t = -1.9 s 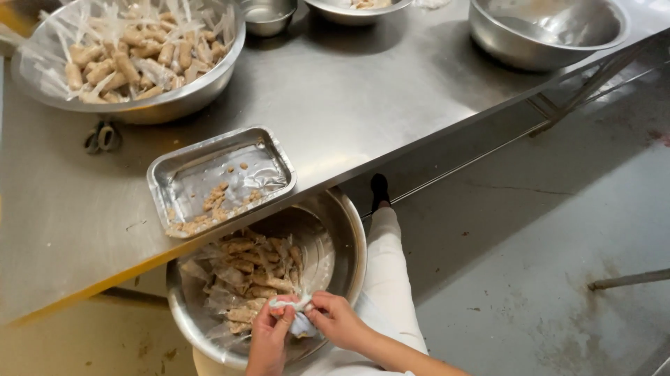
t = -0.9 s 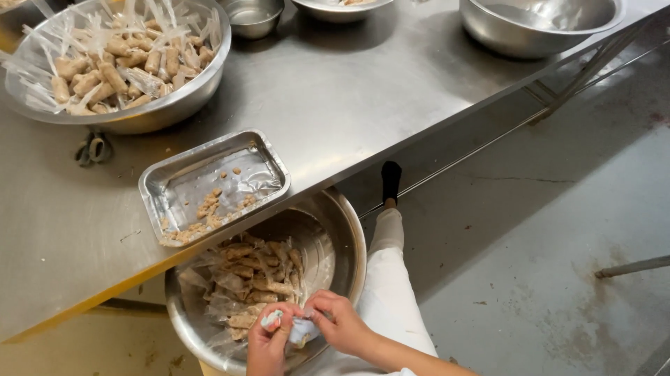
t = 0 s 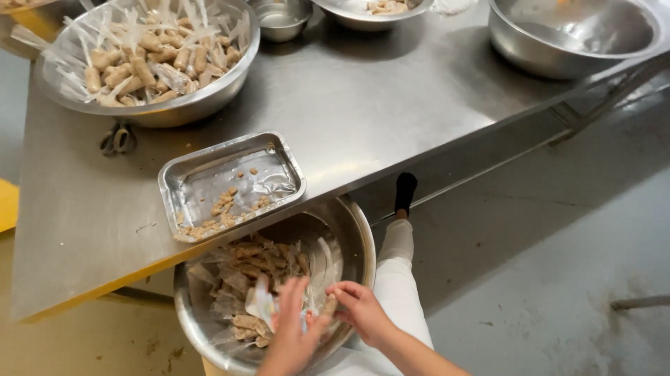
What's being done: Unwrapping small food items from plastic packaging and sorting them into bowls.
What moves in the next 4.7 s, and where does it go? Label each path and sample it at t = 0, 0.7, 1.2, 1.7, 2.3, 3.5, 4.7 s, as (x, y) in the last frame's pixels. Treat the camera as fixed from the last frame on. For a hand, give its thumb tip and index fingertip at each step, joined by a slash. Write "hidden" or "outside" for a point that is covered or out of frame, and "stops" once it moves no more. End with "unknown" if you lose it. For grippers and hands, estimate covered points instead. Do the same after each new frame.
pale blue cloth with orange print: (263, 303) (289, 319) stops
small sausage in clear plastic wrap: (328, 307) hidden hidden hidden hidden (294, 289) (296, 309)
left hand: (330, 312)/(309, 278) (101, 188)/(79, 168) (101, 212)/(103, 207) (96, 219)/(102, 216) (108, 215)/(111, 208) (291, 290)/(296, 287) (148, 246)/(141, 231)
right hand: (334, 290)/(328, 292) (385, 138)/(384, 126) (361, 144)/(358, 140) (360, 147)/(356, 144) (364, 147)/(359, 146) (301, 284)/(305, 285) (293, 309)/(289, 308)

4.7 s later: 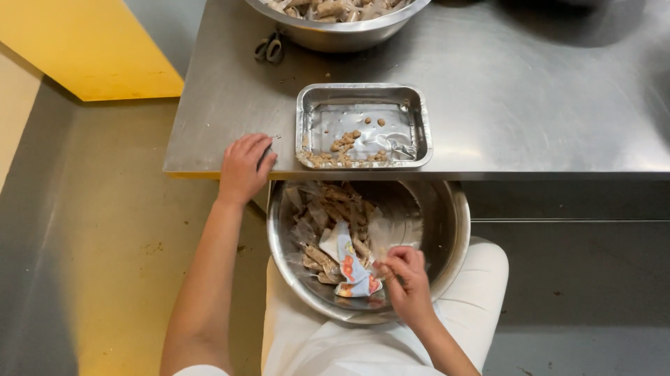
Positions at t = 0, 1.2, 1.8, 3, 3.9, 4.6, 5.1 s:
small sausage in clear plastic wrap: (381, 269) (389, 263) (391, 278) hidden (390, 266) (387, 280) (386, 289)
left hand: (273, 155)/(271, 140) (263, 132)/(269, 130) (375, 262)/(393, 259) (354, 219)/(347, 190) (378, 256)/(387, 263) (383, 275)/(382, 280) (376, 275)/(379, 272)
right hand: (379, 268)/(374, 266) (402, 248)/(396, 254) (396, 269)/(391, 283) (425, 259)/(418, 258) (395, 264)/(395, 266) (392, 276)/(392, 273) (380, 282)/(377, 281)

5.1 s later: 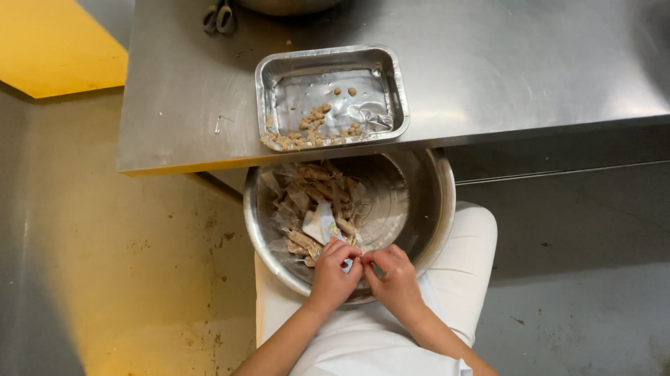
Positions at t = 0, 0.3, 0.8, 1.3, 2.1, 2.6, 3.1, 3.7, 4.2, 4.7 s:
pale blue cloth with orange print: (323, 227) (323, 227) (349, 256) (310, 234) (281, 239) stops
small sausage in clear plastic wrap: hidden hidden hidden hidden (340, 244) (347, 227) (345, 252) (346, 237) (335, 246) (359, 252)
left hand: (359, 258)/(362, 255) (361, 255)/(365, 254) (360, 248)/(353, 243) (298, 212)/(302, 209) (336, 257)/(344, 239) (344, 213)/(340, 205) (330, 195)/(336, 209) (345, 206)/(348, 220) (329, 204)/(337, 225) (223, 143)/(224, 126)
right hand: (366, 264)/(362, 264) (361, 261)/(353, 261) (357, 248)/(354, 251) (356, 244)/(347, 253) (355, 203)/(351, 207) (351, 201)/(346, 201) (348, 258)/(338, 258) (354, 221)/(347, 234) (344, 230)/(339, 246) (364, 245)/(358, 258)

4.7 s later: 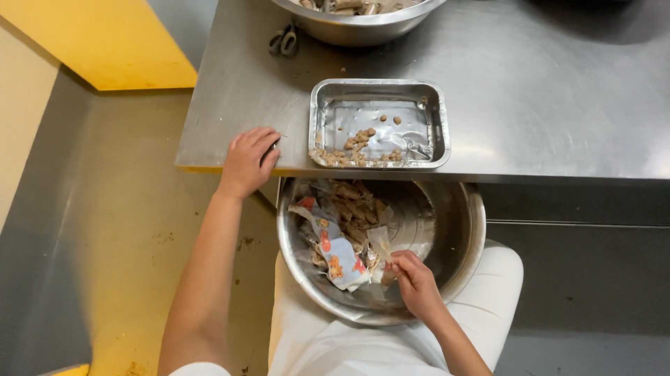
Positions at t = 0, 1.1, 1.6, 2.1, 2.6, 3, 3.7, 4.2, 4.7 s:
small sausage in clear plastic wrap: (388, 272) (402, 247) (408, 275) (432, 272) (457, 268) (446, 263) (378, 264) hidden hidden
left hand: (277, 151)/(279, 137) (297, 154)/(302, 154) (404, 232)/(415, 225) (392, 253)/(399, 239) (380, 195)/(380, 195) (316, 196)/(327, 166) (382, 241)/(385, 247) (382, 273)/(384, 271) (375, 286)/(380, 279)
right hand: (394, 266)/(386, 278) (424, 225)/(412, 231) (409, 235)/(401, 243) (395, 250)/(389, 259) (452, 265)/(444, 272) (438, 257)/(436, 262) (380, 259)/(381, 253) (387, 269)/(383, 267) (380, 286)/(385, 278)

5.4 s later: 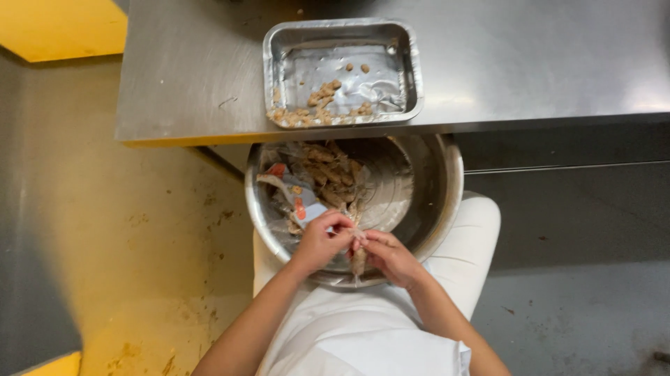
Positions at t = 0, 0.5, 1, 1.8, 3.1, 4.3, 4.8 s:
pale blue cloth with orange print: (305, 206) (359, 216) (362, 207) (345, 193) stops
small sausage in clear plastic wrap: (358, 260) (351, 240) (366, 240) (378, 249) hidden (370, 216) (368, 214)
left hand: (350, 232)/(353, 227) (354, 224)/(357, 225) (354, 225)/(339, 184) (358, 205)/(361, 205) (367, 201)/(369, 224) (379, 211)/(370, 217) (255, 106)/(268, 106)
right hand: (357, 241)/(351, 240) (360, 236)/(355, 241) (375, 223)/(366, 222) (373, 249)/(367, 245) (375, 218)/(366, 229) (382, 202)/(379, 204) (386, 203)/(379, 202)

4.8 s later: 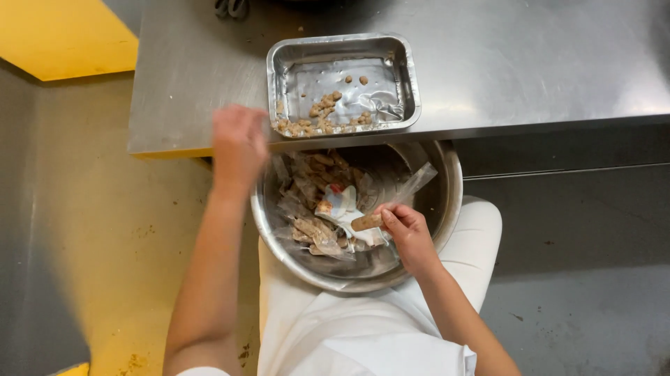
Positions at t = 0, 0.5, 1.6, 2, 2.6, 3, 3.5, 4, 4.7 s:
pale blue cloth with orange print: (345, 213) (345, 213) (345, 213) (345, 213) (345, 213) (370, 226) (346, 225) (340, 235) (340, 235)
small sausage in clear plastic wrap: (366, 221) (366, 233) (372, 235) (371, 255) (371, 254) (381, 252) (328, 246) (324, 55) hidden
left hand: (255, 120)/(267, 120) (371, 211)/(380, 198) (372, 233)/(374, 223) (368, 247)/(366, 243) (370, 229)/(370, 227) (371, 234)/(372, 209) (326, 217)/(332, 227) (311, 135)/(303, 78) (342, 218)/(343, 199)
right hand: (384, 210)/(376, 210) (367, 214)/(366, 229) (375, 228)/(374, 223) (374, 244)/(376, 237) (374, 239)/(367, 236) (376, 230)/(371, 231) (348, 252)/(345, 257) (370, 192)/(368, 179) (362, 186)/(356, 184)

